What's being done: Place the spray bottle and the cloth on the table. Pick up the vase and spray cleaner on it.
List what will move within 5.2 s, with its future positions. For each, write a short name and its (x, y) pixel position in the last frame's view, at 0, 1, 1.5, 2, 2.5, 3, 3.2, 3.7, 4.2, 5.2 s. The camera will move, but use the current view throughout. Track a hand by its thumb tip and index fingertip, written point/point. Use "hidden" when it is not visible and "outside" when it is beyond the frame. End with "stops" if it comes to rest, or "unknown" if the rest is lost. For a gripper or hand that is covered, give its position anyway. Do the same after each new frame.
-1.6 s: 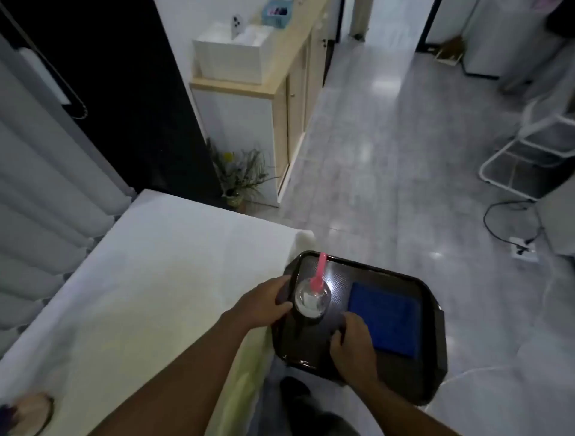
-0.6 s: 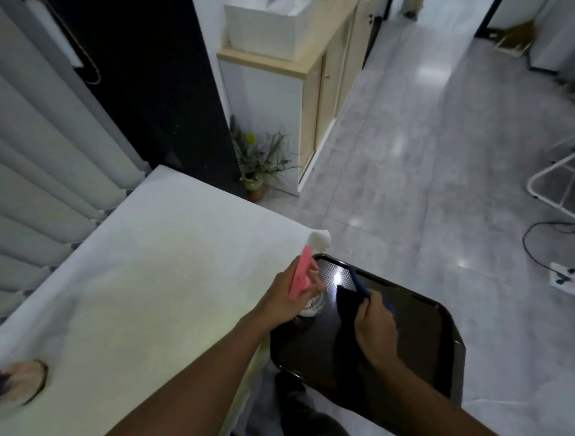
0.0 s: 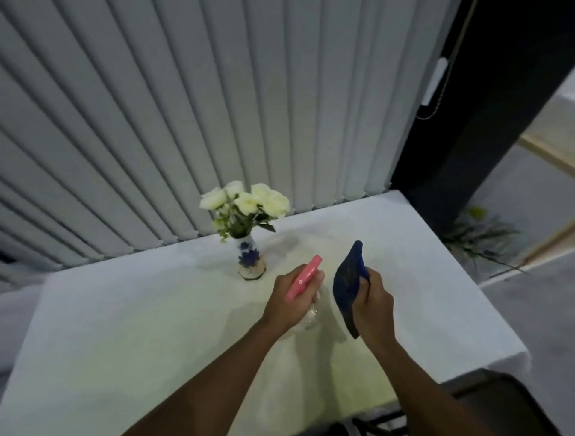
clear spray bottle with pink trigger: (304, 297) (199, 314) (195, 314) (192, 294) (195, 299) (174, 287) (176, 289) (204, 293) (204, 295) (184, 311)
blue cleaning cloth: (349, 286) (272, 321) stops
blue and white vase with white roses: (248, 253) (251, 258) (248, 237) (254, 202) (255, 203) (259, 211) (257, 210) (235, 205) (234, 206) (252, 259)
left hand: (319, 274)/(319, 286) (213, 281)/(217, 288) (210, 279)/(213, 286) (197, 244)/(210, 272) (193, 246)/(212, 260) (182, 230)/(200, 250) (182, 232)/(199, 247) (201, 241)/(217, 266) (197, 240)/(216, 266) (196, 297)/(184, 285)
right hand: (367, 280)/(359, 271) (233, 244)/(250, 231) (224, 210)/(237, 208) (223, 173)/(238, 174) (227, 175)/(237, 172) (239, 184)/(232, 170) (234, 183)/(230, 170) (188, 170)/(209, 175) (189, 171)/(210, 176) (225, 244)/(238, 234)

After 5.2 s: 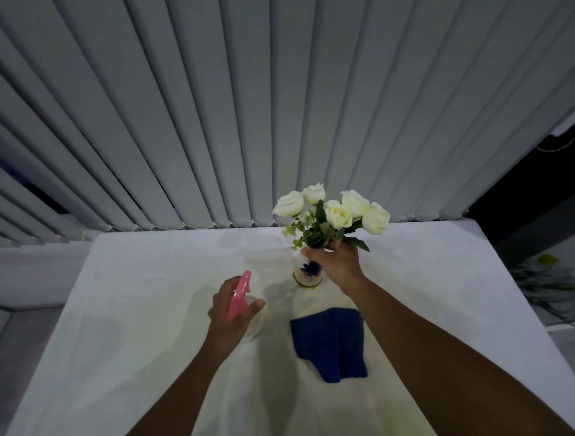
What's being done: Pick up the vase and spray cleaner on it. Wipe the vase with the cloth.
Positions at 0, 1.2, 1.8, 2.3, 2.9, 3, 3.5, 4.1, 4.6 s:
blue cleaning cloth: (332, 342) (341, 328) (346, 186) (324, 222) (375, 248) (389, 212) (339, 211) (334, 234) (375, 138)
blue and white vase with white roses: (311, 265) (313, 261) (325, 214) (319, 180) (315, 181) (317, 186) (317, 182) (333, 164) (339, 174)
left hand: (263, 302)/(247, 283) (323, 248)/(315, 233) (337, 166)/(335, 169) (334, 128)/(324, 137) (320, 121)/(322, 127) (320, 128)/(324, 134) (320, 123)/(324, 133) (358, 105)/(346, 114) (352, 114)/(353, 129)
right hand: (303, 251)/(314, 241) (323, 319)/(320, 324) (342, 203)/(343, 171) (322, 263)/(306, 253) (409, 212)/(394, 211) (416, 177)/(395, 180) (331, 220)/(346, 189) (350, 229)/(341, 216) (365, 155)/(365, 127)

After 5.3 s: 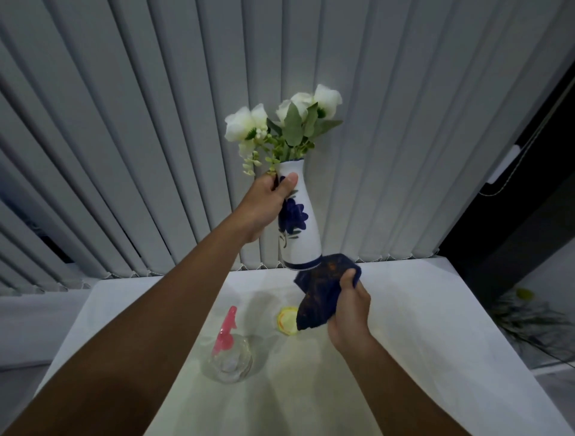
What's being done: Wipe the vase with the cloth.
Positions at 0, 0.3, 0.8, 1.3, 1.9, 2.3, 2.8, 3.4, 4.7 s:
blue cleaning cloth: (324, 289) (313, 288) (339, 250) (302, 266) (315, 290) (333, 276) (301, 234) (326, 301) (296, 262)
blue and white vase with white roses: (296, 216) (302, 228) (293, 233) (291, 228) (301, 226) (294, 232) (292, 233) (299, 233) (294, 224)
left hand: (294, 174)/(300, 183) (305, 181)/(301, 183) (290, 189)/(297, 199) (289, 186)/(297, 199) (295, 180)/(305, 185) (298, 186)/(301, 188) (298, 184)/(302, 197) (301, 184)/(307, 191) (298, 176)/(300, 197)
right hand: (346, 270)/(332, 268) (341, 266)/(326, 262) (347, 234)/(332, 241) (308, 300)/(295, 270) (344, 270)/(330, 263) (354, 253)/(338, 257) (317, 269)/(305, 235) (350, 289)/(339, 286) (304, 296)/(292, 269)

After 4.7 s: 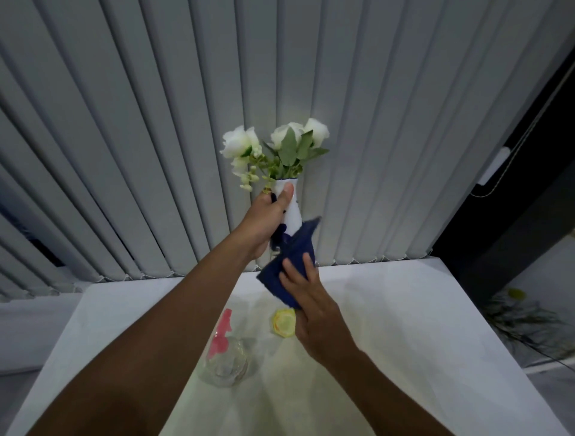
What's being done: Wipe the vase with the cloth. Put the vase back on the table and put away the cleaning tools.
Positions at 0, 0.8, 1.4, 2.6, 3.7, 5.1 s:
clear spray bottle with pink trigger: (225, 354) (225, 354) (225, 354) (225, 354) (225, 354) (276, 355)
blue cleaning cloth: (290, 263) (319, 298) (302, 221) (323, 327) (315, 379) (330, 371)
blue and white vase with white roses: (288, 226) (300, 240) (290, 244) (293, 285) (286, 310) (281, 307)
left hand: (292, 178)/(294, 198) (303, 193)/(302, 198) (286, 198)/(300, 207) (301, 254)/(297, 249) (292, 297)/(286, 293) (293, 353)/(296, 331)
right hand: (298, 298)/(287, 271) (334, 291)/(323, 282) (304, 246)/(302, 212) (342, 307)/(334, 315) (291, 415)/(293, 383) (354, 384)/(347, 377)

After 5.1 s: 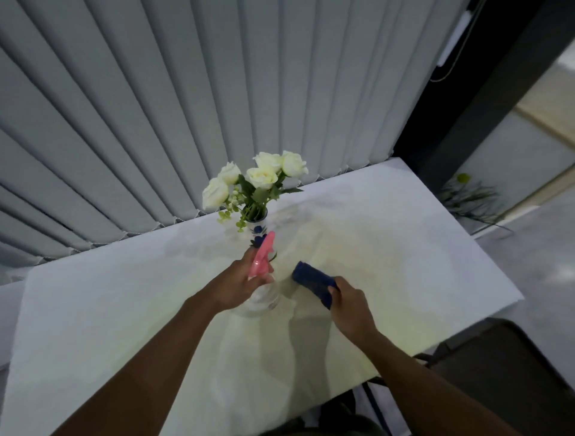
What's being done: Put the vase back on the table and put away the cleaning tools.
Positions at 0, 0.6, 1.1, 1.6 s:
clear spray bottle with pink trigger: (260, 283) (482, 321) outside outside
blue cleaning cloth: (315, 282) (534, 354) outside outside
left hand: (277, 277)/(276, 256) (477, 322)/(506, 280) (557, 383)/outside (547, 384)/(566, 353)
right hand: (338, 287)/(331, 283) (567, 376)/(556, 358) outside outside

